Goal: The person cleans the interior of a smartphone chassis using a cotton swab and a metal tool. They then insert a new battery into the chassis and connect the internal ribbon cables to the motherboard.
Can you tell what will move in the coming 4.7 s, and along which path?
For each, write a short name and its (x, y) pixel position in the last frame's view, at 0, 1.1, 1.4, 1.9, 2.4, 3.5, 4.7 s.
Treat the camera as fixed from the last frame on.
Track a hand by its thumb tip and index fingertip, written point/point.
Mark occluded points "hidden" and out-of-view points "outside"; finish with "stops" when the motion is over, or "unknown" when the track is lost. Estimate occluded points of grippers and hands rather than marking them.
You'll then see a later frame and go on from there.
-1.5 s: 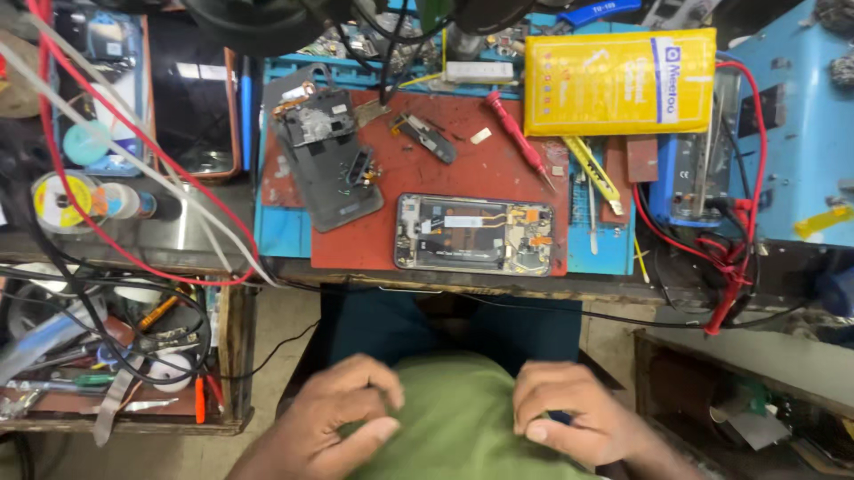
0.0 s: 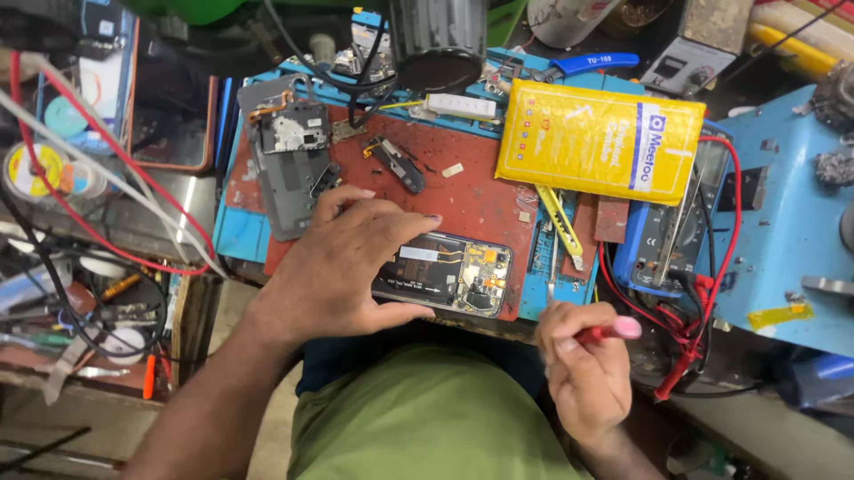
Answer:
blue smartphone chassis: (438, 271) (426, 272) (420, 270) (399, 279) (423, 257) (424, 301) (423, 309)
black phone screen panel: hidden hidden hidden hidden (430, 267) (416, 304) (415, 311)
red precision screwdriver: (603, 332) (528, 241) (504, 260) (525, 212) stops
yellow utility knife: (559, 221) (559, 221) (559, 221) (559, 221) (559, 221) (628, 281) (557, 311)
left hand: (424, 315)/(430, 220) (398, 277)/(407, 242) (388, 272)/(400, 239) (324, 277)/(391, 240) (385, 284)/(429, 243) (416, 295)/(426, 249) (420, 308)/(406, 232)
right hand: (554, 333)/(558, 322) (466, 257)/(476, 220) (476, 266)/(480, 237) (452, 322)/(459, 290) (553, 245)/(545, 232) (549, 262)/(569, 248) (487, 275)/(501, 272)

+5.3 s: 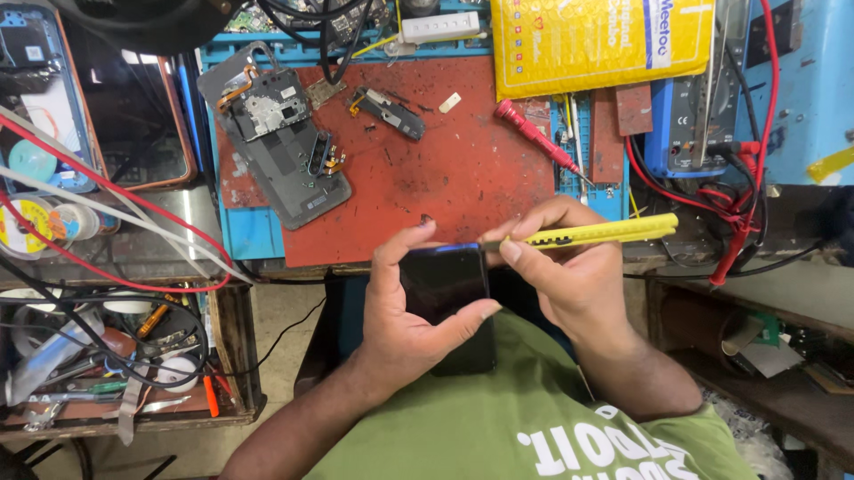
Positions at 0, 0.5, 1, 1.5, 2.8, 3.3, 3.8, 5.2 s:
blue smartphone chassis: (448, 301) (455, 313) (447, 314) (448, 316) (486, 177) (406, 209) (452, 231) (460, 264)
black phone screen panel: (448, 304) (450, 316) (438, 317) (445, 318) (491, 199) (470, 209) (667, 122) (598, 68)
yellow utility knife: (590, 235) (568, 243) (557, 250) (564, 118) stops
left hand: (486, 311)/(431, 232) (490, 316)/(446, 262) (480, 322)/(440, 270) (478, 317)/(435, 266) (498, 261)/(467, 110) (379, 271)/(377, 108) (423, 307)/(365, 124) (434, 310)/(442, 262)
right hand: (510, 247)/(524, 233) (505, 266)/(512, 251) (498, 271)/(499, 251) (531, 237)/(534, 208) (445, 295)/(466, 178) (489, 299)/(509, 192) (631, 252)/(726, 116) (543, 194)/(530, 162)

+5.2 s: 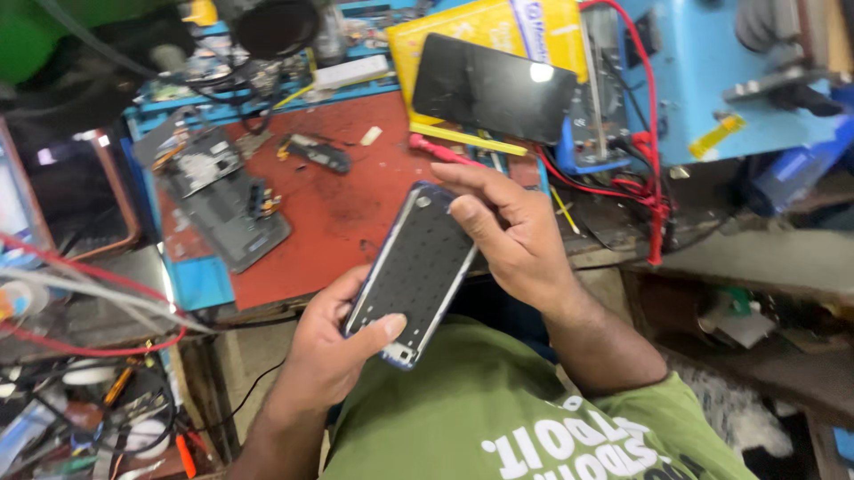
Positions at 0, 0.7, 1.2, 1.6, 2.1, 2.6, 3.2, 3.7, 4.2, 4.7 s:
blue smartphone chassis: (412, 275) (370, 239) (406, 245) (404, 240) (404, 240) (404, 260) (351, 246) (398, 288) (411, 313) (411, 308)
metal tweezers: (595, 91) (595, 91) (595, 91) (595, 91) (595, 91) (662, 102) (533, 243) (518, 250) (487, 258) (483, 257)
left hand: (395, 321)/(398, 276) (339, 266)/(365, 201) (346, 284)/(392, 223) (310, 341)/(368, 285) (398, 310)/(361, 230) (393, 309)/(354, 213) (373, 263)/(310, 177) (399, 280)/(360, 200) (407, 294)/(391, 230) (406, 290)/(390, 229)
right hand: (469, 199)/(453, 173) (509, 250)/(528, 214) (477, 278)/(472, 204) (540, 192)/(562, 152) (610, 127)/(638, 117) (681, 114)/(702, 108) (477, 231)/(484, 214) (452, 250)/(464, 242) (417, 252)/(426, 247) (411, 248)/(422, 244)

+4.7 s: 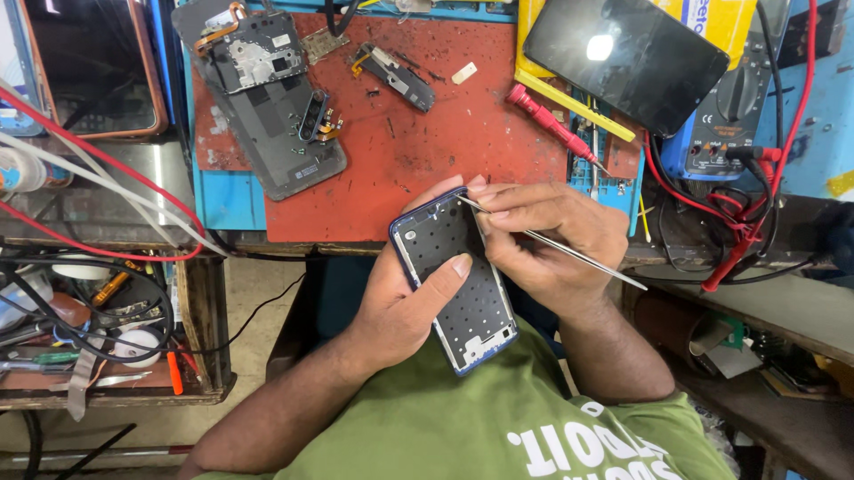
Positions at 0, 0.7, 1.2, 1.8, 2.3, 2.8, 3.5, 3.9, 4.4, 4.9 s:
blue smartphone chassis: (454, 280) (453, 271) (436, 237) (444, 236) (444, 230) (443, 228) (443, 229) (428, 220) (362, 234) (380, 271)
metal tweezers: (554, 243) (559, 247) (548, 199) (567, 252) (582, 306) (599, 311) (572, 355) (626, 311) (603, 286) (511, 270)
left hand: (461, 261)/(456, 186) (462, 256)/(449, 175) (451, 220)/(426, 142) (455, 225)/(433, 154) (455, 223)/(435, 146) (460, 222)/(437, 146) (458, 222)/(433, 146) (436, 224)/(382, 137) (367, 288)/(284, 187) (307, 291)/(324, 252)
right hand: (481, 215)/(500, 214) (485, 205)/(509, 205) (480, 167)/(499, 168) (501, 219)/(522, 223) (521, 272)/(539, 272) (539, 292)/(553, 296) (507, 339)/(519, 336) (551, 300)/(573, 300) (555, 249)/(573, 251) (549, 237)/(534, 197)

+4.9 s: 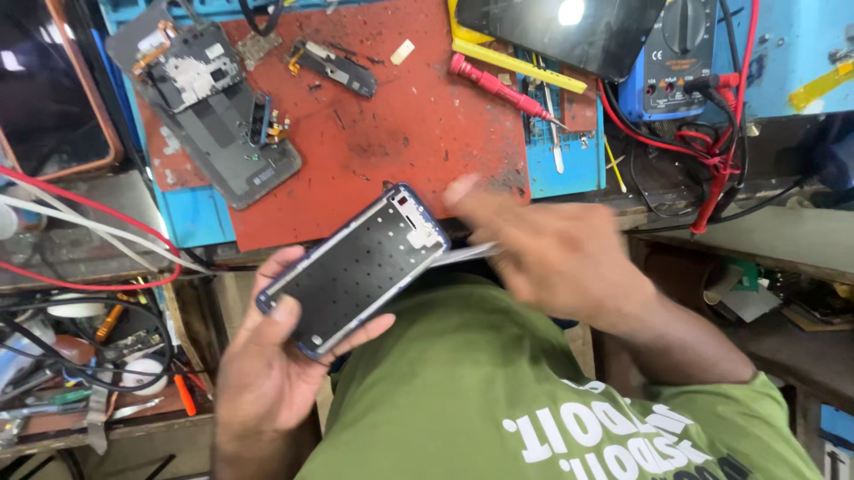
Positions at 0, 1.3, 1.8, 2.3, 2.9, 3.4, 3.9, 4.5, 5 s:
blue smartphone chassis: (354, 272) (414, 254) (408, 248) (404, 251) (432, 278) stops
metal tweezers: (475, 252) (425, 230) (415, 226) (416, 231) (546, 205) (482, 241) (481, 237) (528, 227) (476, 237)
left hand: (279, 301)/(294, 262) (376, 218)/(393, 223) (361, 212)/(384, 217) (378, 222)/(392, 226) (413, 242)/(383, 174) (417, 240)/(398, 178) stops
right hand: (507, 214)/(484, 178) (512, 247)/(524, 207) (560, 196)/(570, 185) (526, 232)/(531, 189) (477, 205)/(495, 193) (420, 229)/(430, 218) (420, 226)/(426, 212) (467, 202)/(480, 195) (417, 225)/(426, 214)

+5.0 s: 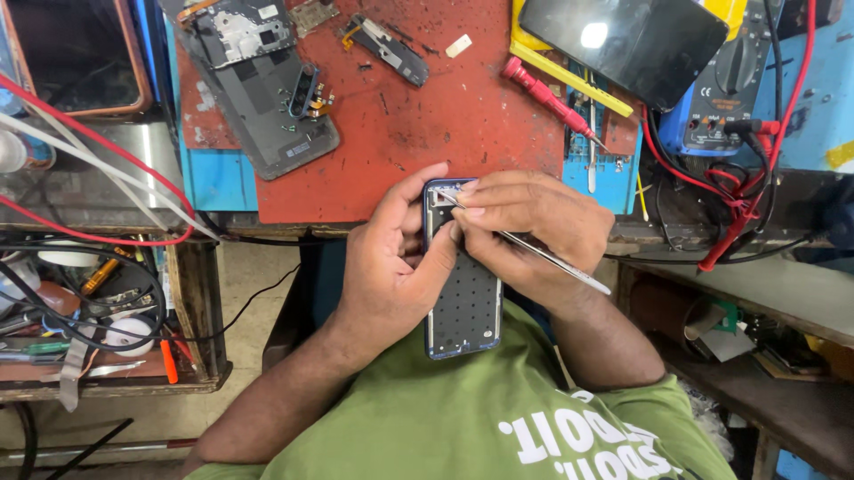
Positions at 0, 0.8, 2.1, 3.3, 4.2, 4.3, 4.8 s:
blue smartphone chassis: (463, 271) (466, 265) (446, 192) (449, 175) (452, 198) (456, 197) (451, 182)
metal tweezers: (524, 243) (584, 236) (486, 265) (458, 246) (576, 213) (606, 174) (469, 251)
left hand: (456, 232)/(441, 168) (458, 232)/(440, 170) (403, 229)/(382, 159) (413, 229)/(395, 159) (415, 228)/(395, 167) (417, 229)/(396, 168) (407, 230)/(392, 161)
right hand: (461, 221)/(477, 212) (520, 202)/(539, 196) (423, 244)/(440, 234) (393, 230)/(403, 219) (506, 152)/(524, 156) (548, 131)/(567, 139) (417, 239)/(418, 221)

